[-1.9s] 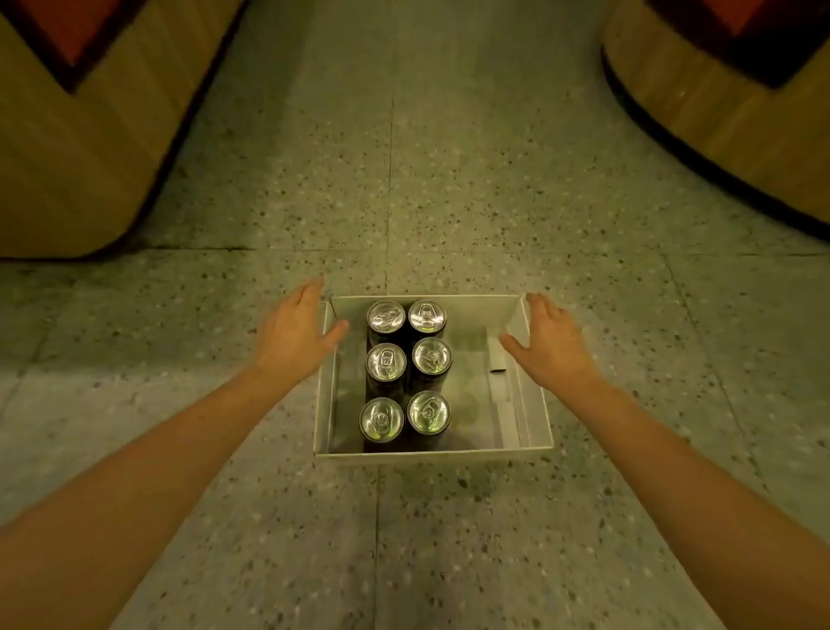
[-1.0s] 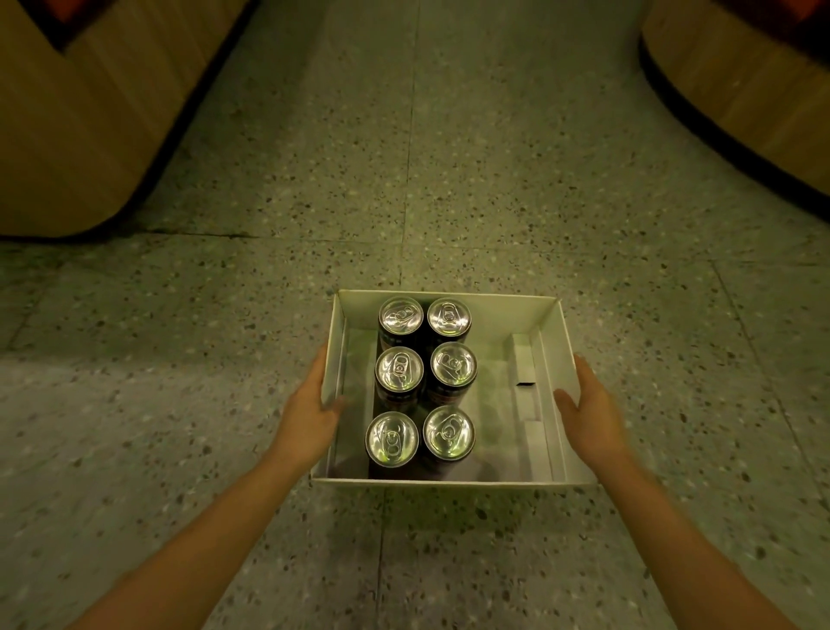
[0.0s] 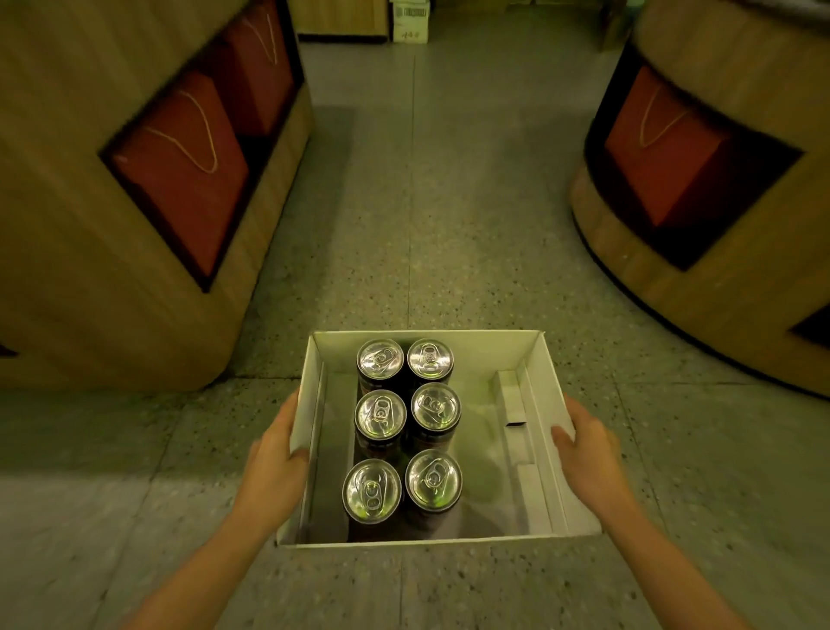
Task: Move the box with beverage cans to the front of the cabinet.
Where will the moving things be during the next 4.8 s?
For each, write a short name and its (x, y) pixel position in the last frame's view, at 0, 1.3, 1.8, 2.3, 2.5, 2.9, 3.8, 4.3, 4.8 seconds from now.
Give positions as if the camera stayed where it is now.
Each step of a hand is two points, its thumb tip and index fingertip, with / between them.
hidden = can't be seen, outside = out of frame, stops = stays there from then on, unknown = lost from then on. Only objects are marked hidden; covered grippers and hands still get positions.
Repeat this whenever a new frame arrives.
white cardboard box: (433, 439) outside outside outside outside outside outside outside outside
black Pepsi can: (373, 498) outside outside outside outside outside outside outside outside
black Pepsi can: (433, 488) outside outside outside outside outside outside outside outside
black Pepsi can: (381, 425) outside outside outside outside outside outside outside outside
black Pepsi can: (434, 417) outside outside outside outside outside outside outside outside
black Pepsi can: (380, 368) outside outside outside outside outside outside outside outside
black Pepsi can: (429, 366) outside outside outside outside outside outside outside outside
left hand: (299, 441)/(301, 373) outside outside outside outside outside outside outside outside
right hand: (562, 419)/(550, 385) outside outside outside outside outside outside outside outside

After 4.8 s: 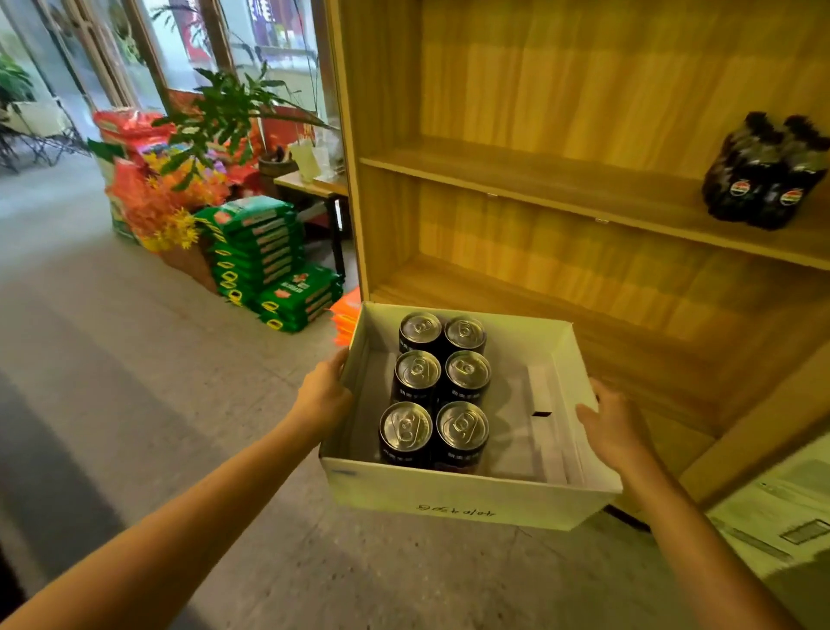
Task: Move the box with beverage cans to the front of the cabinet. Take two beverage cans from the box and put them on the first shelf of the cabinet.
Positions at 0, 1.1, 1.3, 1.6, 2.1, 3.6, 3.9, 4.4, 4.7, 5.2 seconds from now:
white cardboard box: (467, 418) (453, 406) (446, 431) (436, 452) (430, 465) stops
black Pepsi can: (406, 439) (417, 413) (414, 435) (409, 457) (406, 471) (406, 471) (407, 471) (408, 460) (411, 415) (409, 271)
black Pepsi can: (460, 439) (439, 415) (433, 438) (425, 462) (421, 476) (420, 477) (422, 478) (423, 468) (427, 422) (429, 269)
black Pepsi can: (418, 379) (435, 391) (431, 416) (422, 439) (418, 454) stops
black Pepsi can: (466, 381) (457, 397) (450, 422) (438, 445) (431, 459) stops
black Pepsi can: (420, 335) (448, 370) (442, 397) (432, 422) (426, 439) stops
black Pepsi can: (464, 338) (467, 379) (459, 406) (446, 430) (439, 446) stops
left hand: (343, 385)/(350, 335) (402, 380)/(416, 360) (401, 406)/(413, 385) (397, 431)/(411, 415) (398, 445)/(407, 431) (409, 481)/(414, 462) (409, 484)/(416, 465) (412, 474)/(419, 455) (413, 427)/(418, 409) (417, 279)/(423, 260)
right hand: (572, 396)/(572, 372) (504, 433)/(520, 424) (493, 456)/(506, 448) (474, 474)/(484, 467) (464, 484)/(472, 478) (415, 486)/(426, 468) (412, 486)/(422, 470) (414, 476)/(425, 459) (417, 431)/(433, 414) (425, 274)/(442, 259)

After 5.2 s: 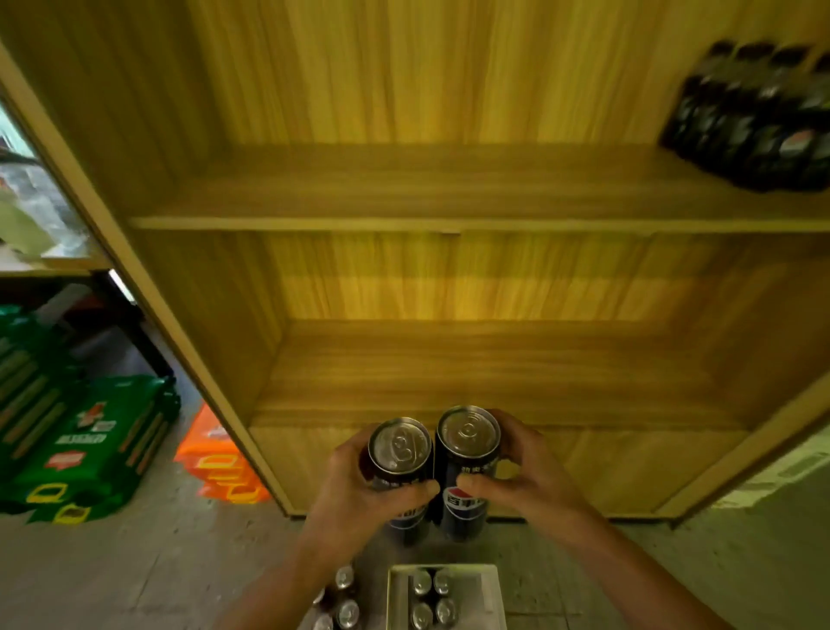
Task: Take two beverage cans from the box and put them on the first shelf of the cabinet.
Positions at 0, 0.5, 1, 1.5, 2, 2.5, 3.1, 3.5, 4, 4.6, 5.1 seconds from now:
black Pepsi can: (403, 481) (375, 202) (359, 114) (366, 129) (368, 136) (373, 149) (373, 134) (370, 116) stops
black Pepsi can: (466, 473) (452, 198) (411, 111) (406, 127) (409, 136) (412, 144) (410, 131) (407, 113) stops
left hand: (430, 491)/(414, 432) (418, 169)/(393, 105) (387, 56)/(374, 35) (387, 83)/(377, 68) (390, 133)/(376, 113) (385, 159)/(349, 146) (386, 150)/(340, 127) (363, 122)/(313, 75) (409, 329)/(350, 263) (417, 565)/(393, 514) (425, 626)/(410, 581)
right hand: (449, 477)/(464, 418) (431, 159)/(449, 93) (387, 63)/(402, 32) (379, 83)/(402, 83) (382, 140)/(413, 123) (379, 153)/(417, 158) (395, 144)/(434, 135) (398, 125)/(439, 87) (427, 342)/(448, 273) (432, 565)/(448, 516) (445, 623)/(462, 583)

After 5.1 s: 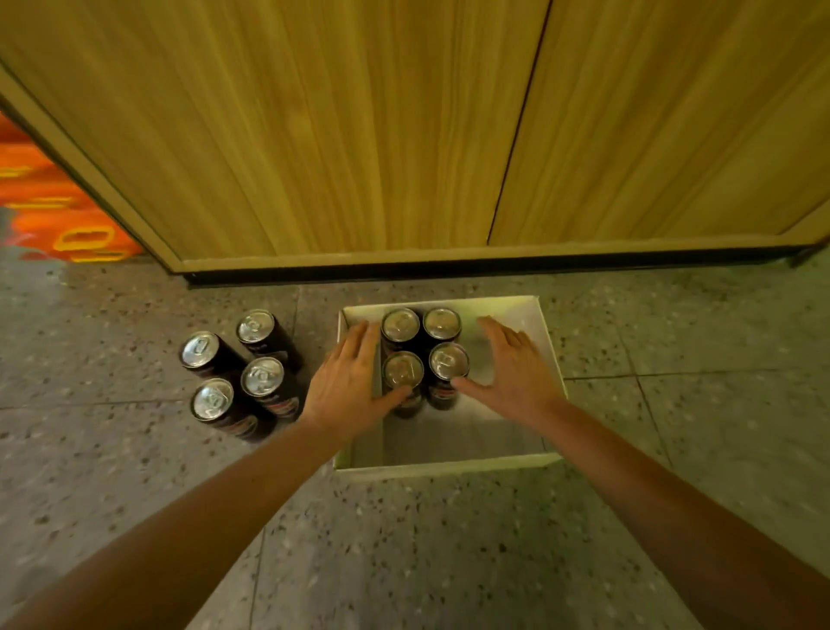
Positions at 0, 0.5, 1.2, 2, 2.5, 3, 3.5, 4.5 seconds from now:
black Pepsi can: (403, 379) (406, 378) (365, 169) hidden hidden hidden hidden hidden
black Pepsi can: (446, 373) (449, 371) (491, 179) hidden hidden hidden hidden hidden
left hand: (409, 383)/(376, 317) (430, 401)/(394, 362) (424, 197)/(351, 133) unknown
right hand: (448, 377)/(478, 319) (428, 398)/(454, 354) (441, 203)/(493, 151) unknown

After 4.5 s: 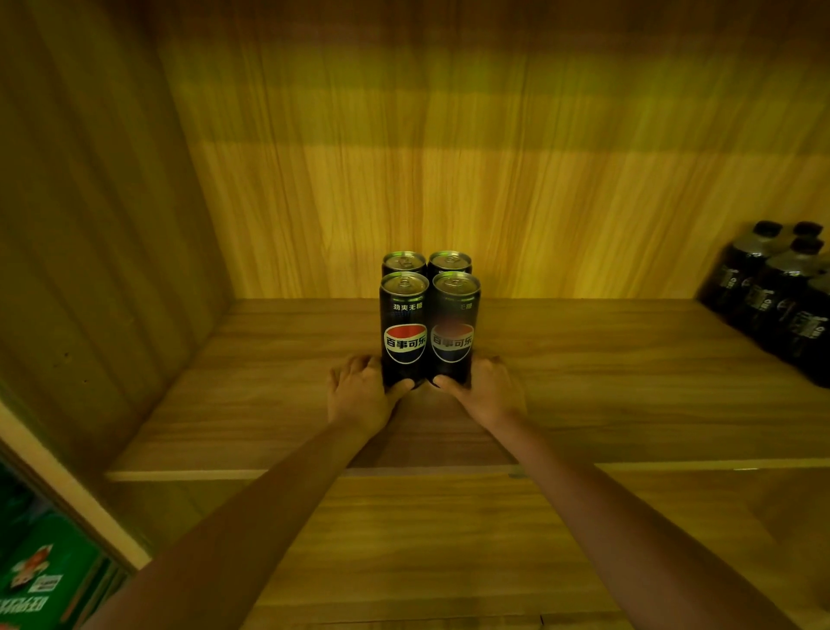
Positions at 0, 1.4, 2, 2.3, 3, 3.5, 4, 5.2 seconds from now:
black Pepsi can: (405, 331) (403, 292) stops
black Pepsi can: (453, 330) (454, 291) stops
black Pepsi can: outside outside outside outside outside outside outside (392, 379)
black Pepsi can: outside outside outside outside outside outside outside (482, 379)
left hand: (408, 375)/(382, 352) outside/(393, 529) outside outside outside outside outside (424, 368)/(378, 347)
right hand: (428, 375)/(460, 365) outside/(576, 519) outside outside outside outside outside (448, 361)/(498, 328)

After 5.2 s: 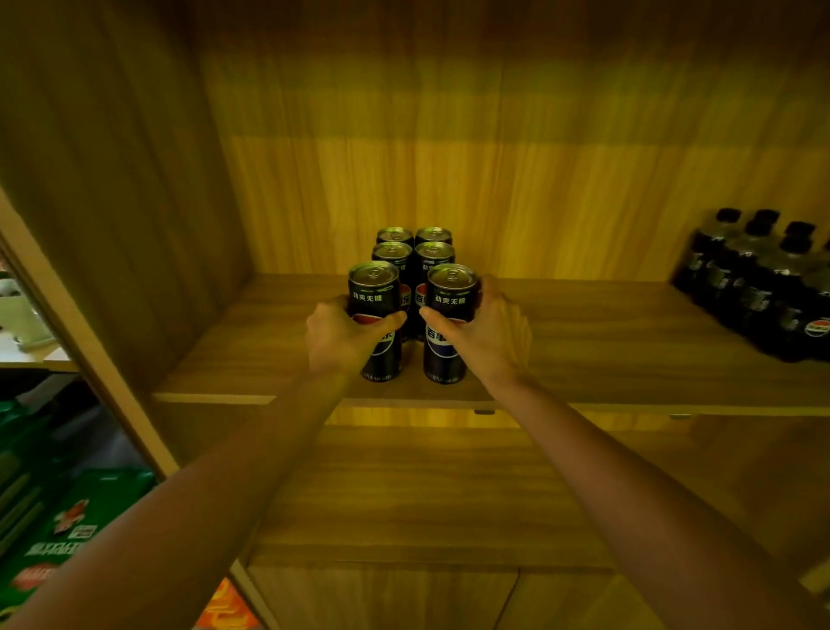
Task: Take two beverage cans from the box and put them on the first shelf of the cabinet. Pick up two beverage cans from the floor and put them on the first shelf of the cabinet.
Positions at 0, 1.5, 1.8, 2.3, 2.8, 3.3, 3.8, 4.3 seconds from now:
black Pepsi can: (376, 321) (392, 315) (390, 312) (385, 318) (385, 318) hidden hidden hidden
black Pepsi can: (449, 323) (440, 316) (436, 313) (431, 319) (431, 319) hidden hidden hidden
left hand: (402, 312)/(368, 299) (402, 355)/(373, 325) (395, 352)/(356, 299) (357, 362)/(314, 283) (307, 546)/(254, 442) outside/(284, 608) outside outside
right hand: (419, 305)/(465, 285) (419, 355)/(453, 347) (423, 347)/(473, 311) (396, 369)/(440, 288) (339, 547)/(376, 443) outside/(360, 603) outside outside

